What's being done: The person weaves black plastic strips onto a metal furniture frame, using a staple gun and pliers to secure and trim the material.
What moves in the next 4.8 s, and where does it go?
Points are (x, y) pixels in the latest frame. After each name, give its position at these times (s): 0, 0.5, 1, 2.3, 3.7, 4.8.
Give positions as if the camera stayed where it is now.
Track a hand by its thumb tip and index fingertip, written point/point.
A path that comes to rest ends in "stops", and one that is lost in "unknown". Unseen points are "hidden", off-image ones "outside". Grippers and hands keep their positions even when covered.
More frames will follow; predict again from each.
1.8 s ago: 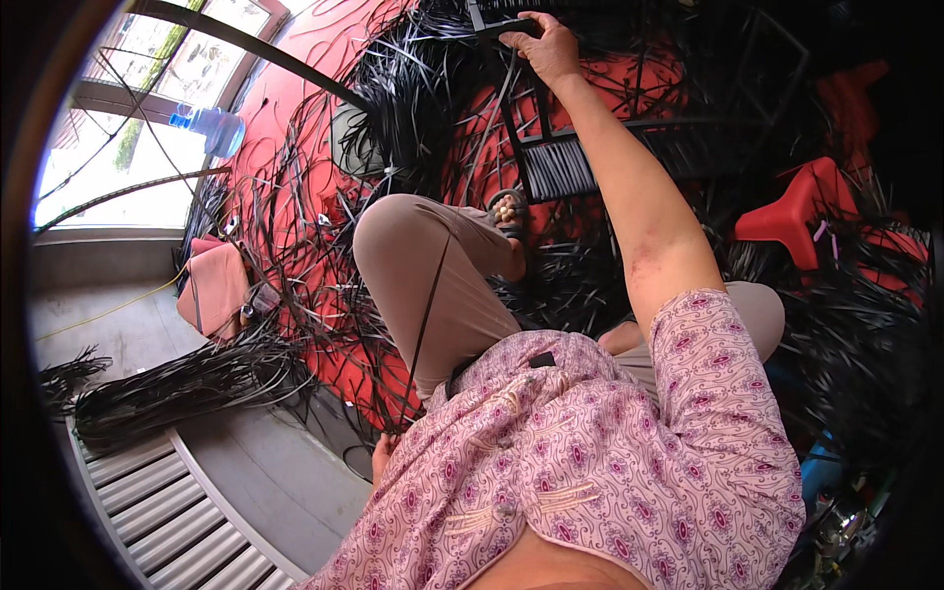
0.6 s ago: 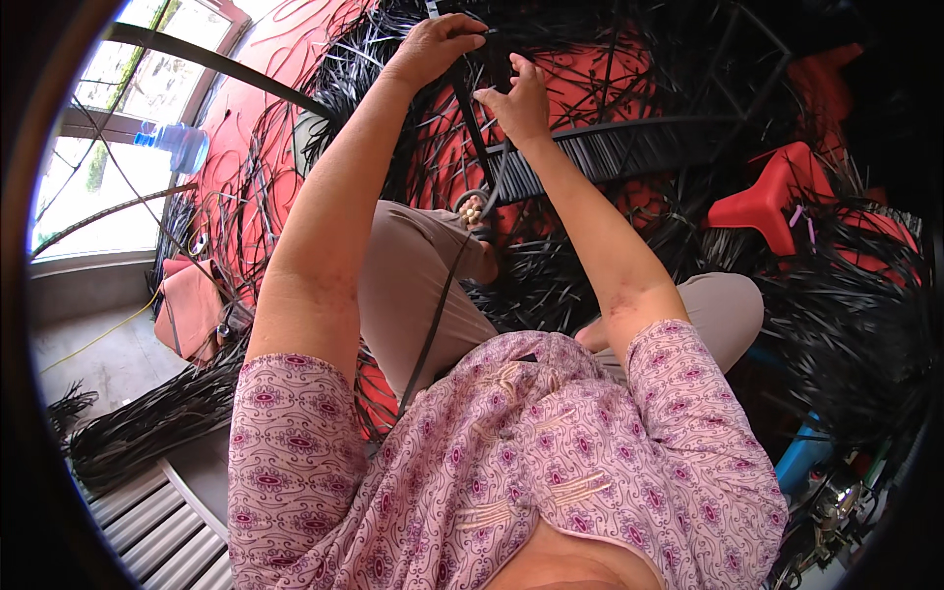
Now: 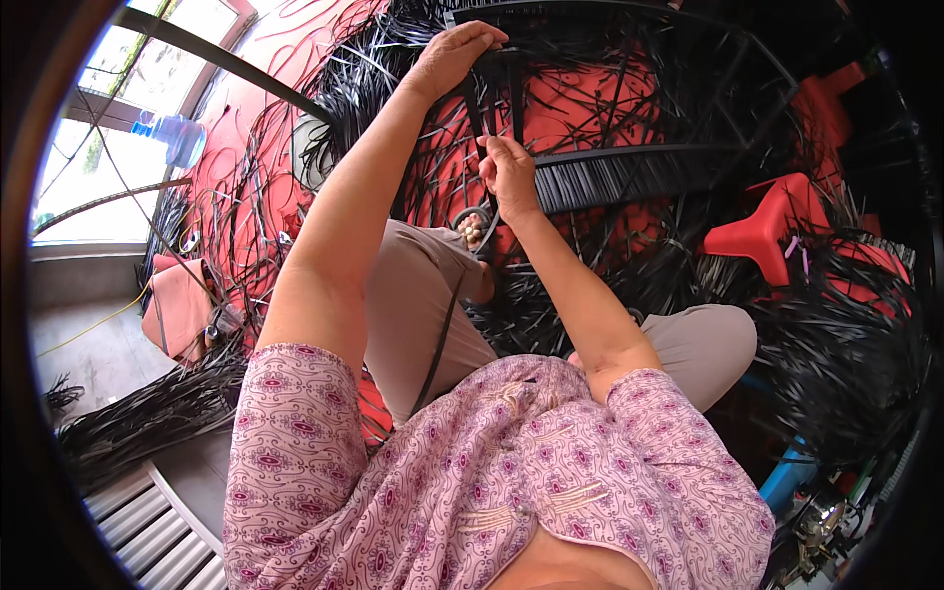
black metal furniture frame: (619, 118) (601, 121) (587, 111) hidden (581, 75) (644, 150)
long black plastic strip: (454, 295) (468, 339) (471, 299) (495, 310) (514, 207) (503, 254)
left hand: (491, 37)/(503, 34) (507, 19)/(497, 16) outside unknown
right hand: (490, 137)/(477, 143) (508, 191)/(502, 193) (498, 155)/(494, 160) (511, 209)/(509, 217) (519, 231)/(519, 236) (506, 152)/(509, 161)

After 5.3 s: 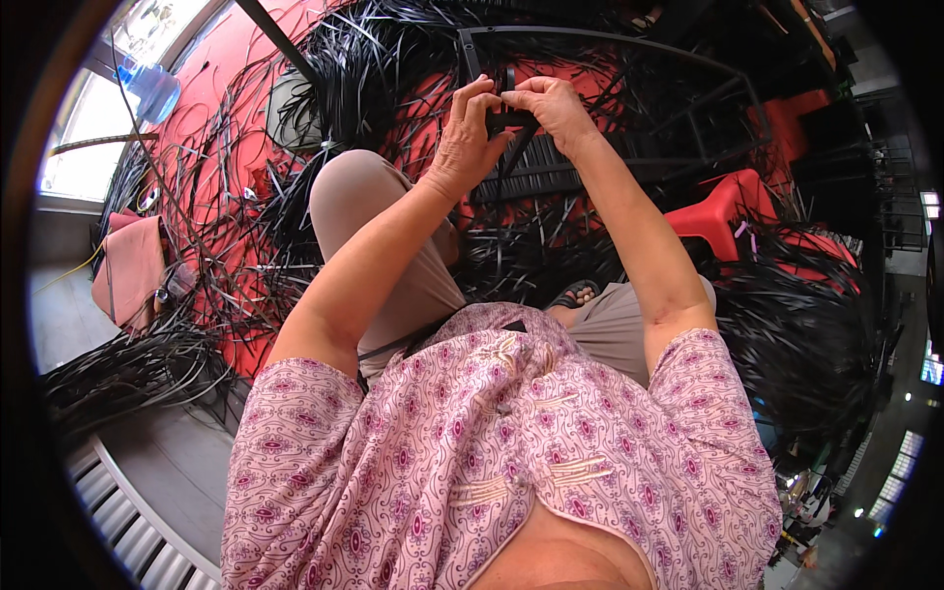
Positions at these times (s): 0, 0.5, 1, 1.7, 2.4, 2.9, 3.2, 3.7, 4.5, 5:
black metal furniture frame: (619, 115) (624, 126) (617, 127) (626, 136) (608, 136) (610, 137) (637, 136) (622, 122) (599, 152) (613, 137)
long black plastic strip: (500, 199) (504, 168) (505, 103) (528, 136) (510, 144) (516, 143) (531, 98) (518, 97) (508, 105) (494, 168)
left hand: (510, 135)/(502, 101) (505, 132)/(504, 109) (501, 133)/(503, 109) (504, 138)/(510, 99) (511, 137)/(513, 110) (514, 138)/(512, 113) (520, 138)/(509, 109) (521, 140)/(510, 118) (519, 135)/(503, 101) (520, 140)/(510, 114)
right hand: (503, 94)/(504, 96) (519, 83)/(512, 86) (508, 83)/(501, 95) (556, 94)/(540, 104) (506, 165)/(496, 173) (516, 157)/(500, 162) (554, 71)/(536, 79) (531, 78)/(528, 87) (513, 94)/(509, 95) (543, 145)/(542, 129)

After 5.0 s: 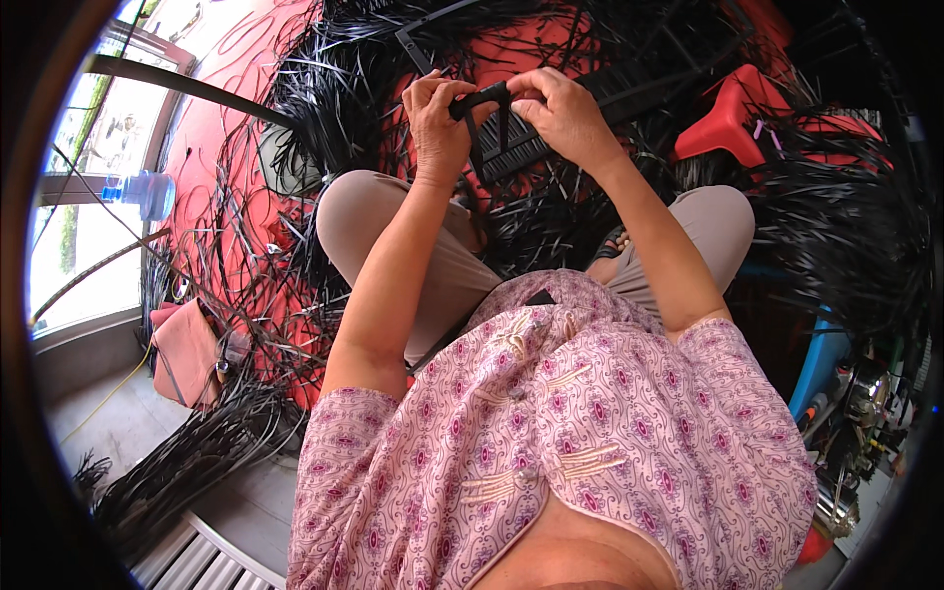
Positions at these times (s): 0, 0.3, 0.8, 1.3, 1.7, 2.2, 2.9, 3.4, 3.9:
black metal furniture frame: (583, 74) (584, 75) (589, 73) (584, 73) (584, 35) (610, 46) (619, 47) (618, 52) (611, 48)
long black plastic strip: (476, 147) (472, 143) (471, 147) (374, 142) (228, 31) (363, 183) (360, 202) (376, 227) (412, 234)
left hand: (493, 111)/(472, 90) (489, 112)/(471, 92) (489, 117)/(472, 96) (367, 76)/(373, 67) (207, 44)/(207, 30) (471, 129)/(463, 105) (486, 126)/(472, 105) (500, 137)/(500, 154) (532, 215)/(533, 237)
right hand: (514, 108)/(508, 92) (496, 113)/(481, 88) (500, 108)/(481, 88) (494, 112)/(478, 95) (482, 117)/(477, 100) (486, 117)/(479, 100) (488, 112)/(478, 98) (489, 114)/(473, 99) (486, 102)/(479, 99)

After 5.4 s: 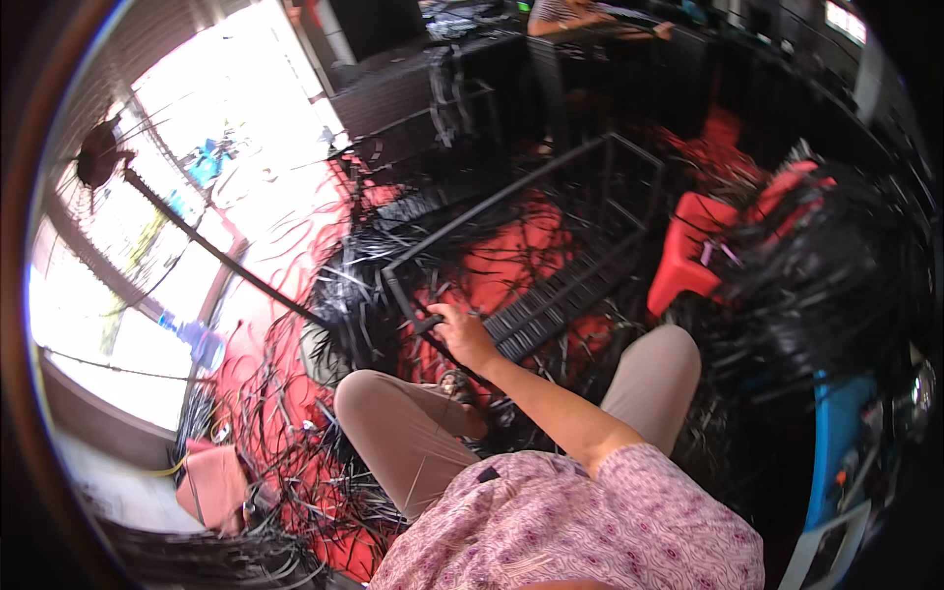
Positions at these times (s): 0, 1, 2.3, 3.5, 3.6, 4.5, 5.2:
black metal furniture frame: (534, 251) (531, 277) (512, 257) (506, 245) (506, 245) (522, 234) (511, 238)
long black plastic strip: hidden (446, 429) (445, 376) (455, 364) (455, 364) (446, 366) (448, 379)
left hand: (336, 533)/(331, 538) (450, 312)/(450, 299) (423, 253)/(430, 245) (426, 255)/(431, 244) (427, 256)/(431, 244) (422, 256)/(425, 247) (420, 249)/(416, 246)
right hand: (443, 332)/(436, 312) (457, 324)/(462, 298) (436, 270)/(432, 274) (435, 252)/(443, 240) (435, 252)/(443, 241) (435, 265)/(434, 267) (438, 277)/(435, 277)

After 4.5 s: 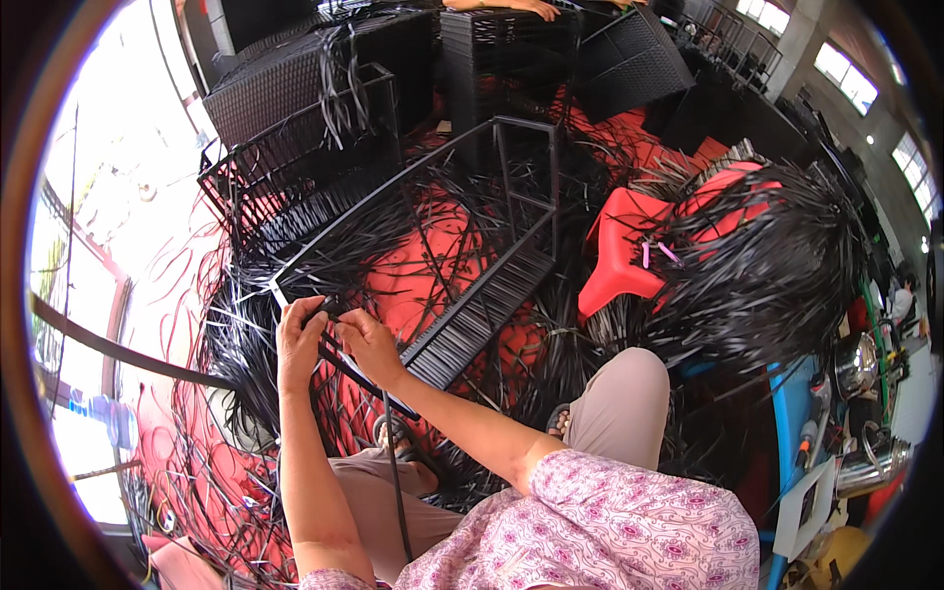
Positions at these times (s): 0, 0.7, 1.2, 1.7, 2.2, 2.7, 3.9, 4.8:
black metal furniture frame: (443, 265) (429, 271) (431, 291) (433, 314) (435, 309) (421, 303) (430, 301) (437, 308)
long black plastic strip: (392, 450) (396, 458) (447, 450) (460, 487) (462, 479) (454, 473) (460, 468) (470, 470)
left hand: (321, 317)/(321, 303) (315, 308)/(309, 302) (320, 302)/(314, 292) (309, 291)/(306, 287) (291, 274)/(299, 296) (266, 284)/(283, 287) (271, 302)/(303, 302) (287, 305)/(318, 322)
right hand: (340, 325)/(339, 326) (343, 334)/(341, 335) (400, 371)/(397, 379) (426, 409)/(425, 415) (425, 402)/(425, 406) (414, 395)/(416, 400) (427, 407)/(430, 410) (435, 407)/(436, 411)

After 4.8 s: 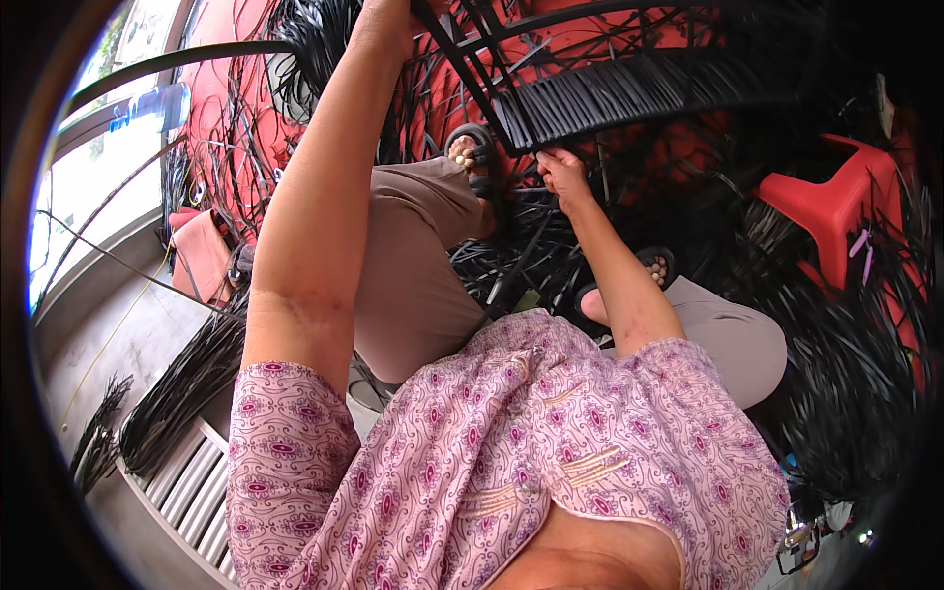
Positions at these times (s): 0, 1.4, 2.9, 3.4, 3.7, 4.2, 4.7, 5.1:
black metal furniture frame: (627, 52) (584, 89) (669, 26) outside outside outside outside outside
long black plastic strip: (528, 248) (576, 264) (547, 378) (445, 281) (475, 280) (486, 295) (526, 266) (513, 250)
left hand: outside outside (440, 18)/(452, 12) outside outside outside stops
right hand: (539, 152)/(537, 157) (600, 180)/(598, 178) (649, 227)/(640, 184) (410, 98)/(434, 118) (431, 84)/(445, 103) (441, 107)/(442, 135) (461, 98)/(459, 121) (461, 99)/(450, 96)

